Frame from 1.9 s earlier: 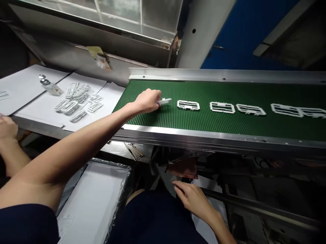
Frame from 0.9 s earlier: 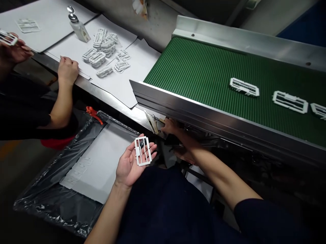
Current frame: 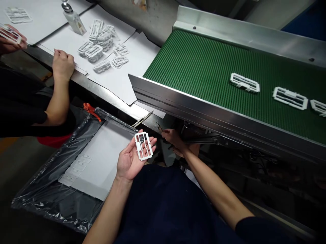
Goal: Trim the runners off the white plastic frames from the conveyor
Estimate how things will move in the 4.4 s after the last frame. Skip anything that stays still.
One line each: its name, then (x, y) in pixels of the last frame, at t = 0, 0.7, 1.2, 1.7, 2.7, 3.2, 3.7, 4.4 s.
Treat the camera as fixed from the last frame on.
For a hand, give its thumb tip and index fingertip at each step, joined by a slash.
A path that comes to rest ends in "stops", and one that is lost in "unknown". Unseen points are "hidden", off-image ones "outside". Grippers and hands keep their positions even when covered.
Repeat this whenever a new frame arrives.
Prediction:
white plastic frame: (144, 146) (162, 152) (171, 153) (176, 158) (186, 173) (183, 184) stops
cutting pliers with tan handles: (161, 130) (186, 149) (199, 151) (205, 156) (213, 160) (206, 168) (200, 175) (202, 175)
left hand: (135, 140)/(143, 130) (163, 141)/(159, 145) (159, 146)/(164, 152) (163, 144)/(163, 144) (189, 166)/(189, 159) (190, 169)/(189, 174) (186, 169)/(183, 174) (189, 171)/(185, 175)
right hand: (160, 133)/(162, 134) (173, 162)/(175, 153) (184, 161)/(187, 152) (191, 164)/(193, 155) (200, 170)/(198, 162) (194, 179)/(194, 171) (205, 182)/(199, 172) (208, 177)/(205, 176)

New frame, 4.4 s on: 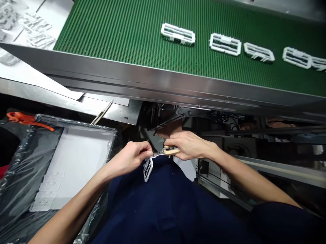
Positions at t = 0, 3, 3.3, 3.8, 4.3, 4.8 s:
white plastic frame: (178, 34) hidden hidden hidden (179, 142) (162, 150)
cutting pliers with tan handles: (167, 151) hidden outside outside (202, 139) (177, 139)

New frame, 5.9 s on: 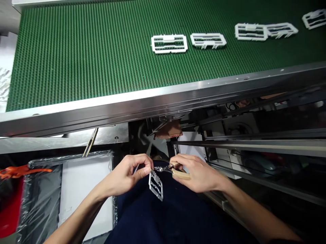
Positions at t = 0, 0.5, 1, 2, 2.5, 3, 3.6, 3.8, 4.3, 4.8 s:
white plastic frame: hidden hidden hidden (156, 175) hidden hidden hidden (145, 181) hidden hidden
white plastic frame: (156, 185) (159, 186) (160, 187) (163, 182) (157, 175) (157, 179) (154, 173) (155, 170) (141, 170) (129, 170)
white plastic frame: (169, 44) (169, 44) (169, 44) (169, 44) (169, 44) (169, 44) (169, 44) (169, 44) (169, 44) (158, 41)
cutting pliers with tan handles: (172, 170) (176, 169) (177, 168) (191, 155) (182, 162) (182, 163) (179, 149) (179, 147) (197, 72) (158, 10)
left hand: (153, 167)/(150, 174) (158, 166)/(155, 174) (160, 167)/(159, 173) (170, 178)/(171, 164) (152, 154)/(169, 162) (154, 158)/(170, 168) (149, 151)/(163, 155) (151, 152)/(158, 149) unknown
right hand: (174, 176)/(173, 170) (188, 172)/(183, 166) (187, 171)/(189, 167) (192, 164)/(195, 162) (187, 165)/(186, 160) (189, 166)/(189, 163) (177, 156)/(182, 156) (175, 154)/(178, 152) (188, 86)/(200, 90) (166, 37)/(168, 24)

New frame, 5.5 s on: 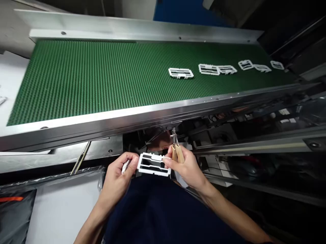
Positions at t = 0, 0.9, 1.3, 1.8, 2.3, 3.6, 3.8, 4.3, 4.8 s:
white plastic frame: (126, 166) (134, 186) (141, 184) (146, 179) hidden hidden hidden hidden hidden
white plastic frame: (154, 165) (154, 199) (157, 199) (159, 198) (153, 186) (137, 189) (137, 190) (137, 187) (136, 177)
white plastic frame: (181, 73) (181, 73) (181, 73) (181, 73) (181, 73) (181, 73) (181, 73) (181, 73) (170, 72)
cutting pliers with tan handles: (176, 148) (168, 183) (170, 179) (175, 174) (210, 137) (161, 164) (161, 165) (167, 153) (171, 61)
left hand: (140, 159)/(139, 165) (149, 181)/(150, 186) (154, 179)/(153, 187) (158, 175)/(155, 184) (159, 163)/(158, 169) (128, 162)/(149, 167) (128, 164)/(150, 169) (128, 157)/(148, 166) (143, 156)/(143, 166)
right hand: (164, 160)/(170, 155) (174, 186)/(171, 183) (183, 180)/(179, 177) (189, 171)/(190, 172) (209, 145)/(217, 144) (171, 164)/(166, 161) (174, 164)/(169, 163) (171, 159)/(174, 157) (175, 73)/(178, 68)

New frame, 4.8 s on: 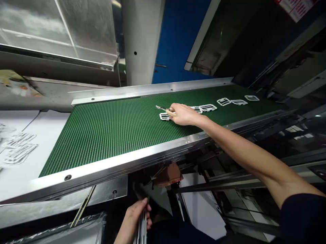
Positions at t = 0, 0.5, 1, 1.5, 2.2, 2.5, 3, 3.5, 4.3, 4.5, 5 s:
white plastic frame: (142, 229) (141, 230) (138, 239) (138, 240) hidden hidden hidden hidden hidden hidden hidden
white plastic frame: (167, 117) (170, 122) (160, 195) (150, 188) (163, 224) (163, 239) outside outside outside outside (153, 236)
cutting pliers with tan handles: (167, 111) (178, 113) (172, 194) (177, 174) (171, 195) (169, 209) (165, 215) (176, 224) (176, 220) (180, 201) (177, 208)
left hand: (149, 199)/(149, 212) (146, 196)/(149, 197) (146, 203)/(150, 200) (142, 201)/(141, 204) (155, 206)/(153, 208) (157, 218)/(156, 227) (157, 227)/(158, 239) (153, 231)/(153, 243) (159, 225)/(157, 235) (166, 237)/(164, 228) (151, 215)/(160, 207)
right hand: (171, 119)/(173, 115) (174, 130)/(178, 117) (168, 207)/(167, 191) (164, 188)/(168, 178) (164, 210)/(167, 203) (165, 228)/(167, 219) (160, 241)/(162, 229) (186, 228)/(181, 223) (187, 219)/(190, 219) (181, 213)/(185, 209) (180, 212)/(180, 207)

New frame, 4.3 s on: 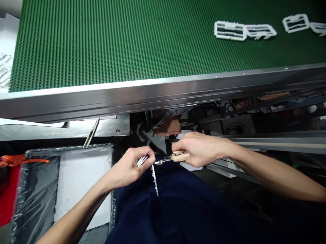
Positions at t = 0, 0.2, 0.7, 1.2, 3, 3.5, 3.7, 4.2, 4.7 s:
white plastic frame: (155, 180) (156, 174) (149, 164) (149, 166) (143, 160) hidden hidden hidden hidden
white plastic frame: (230, 30) (230, 30) (230, 30) (230, 30) (228, 22) (168, 146) (166, 151) (157, 162) (155, 180)
cutting pliers with tan handles: (173, 157) (179, 144) (175, 149) (174, 151) outside (189, 124) (183, 130) (170, 139) (173, 162)
left hand: (155, 158)/(152, 164) (161, 167)/(159, 161) (148, 150)/(158, 146) (148, 154)/(159, 148) (148, 146)/(149, 147) (154, 141)/(153, 145) (151, 146)/(151, 151) (144, 150)/(144, 157) (151, 168)/(151, 176)
right hand: (183, 158)/(187, 159) (179, 153)/(183, 151) (178, 152)/(178, 149) (178, 153)/(177, 148) (244, 13)/outside (178, 149)/(181, 140) (173, 151)/(177, 142) (163, 162)/(165, 150) (171, 173)/(167, 163)

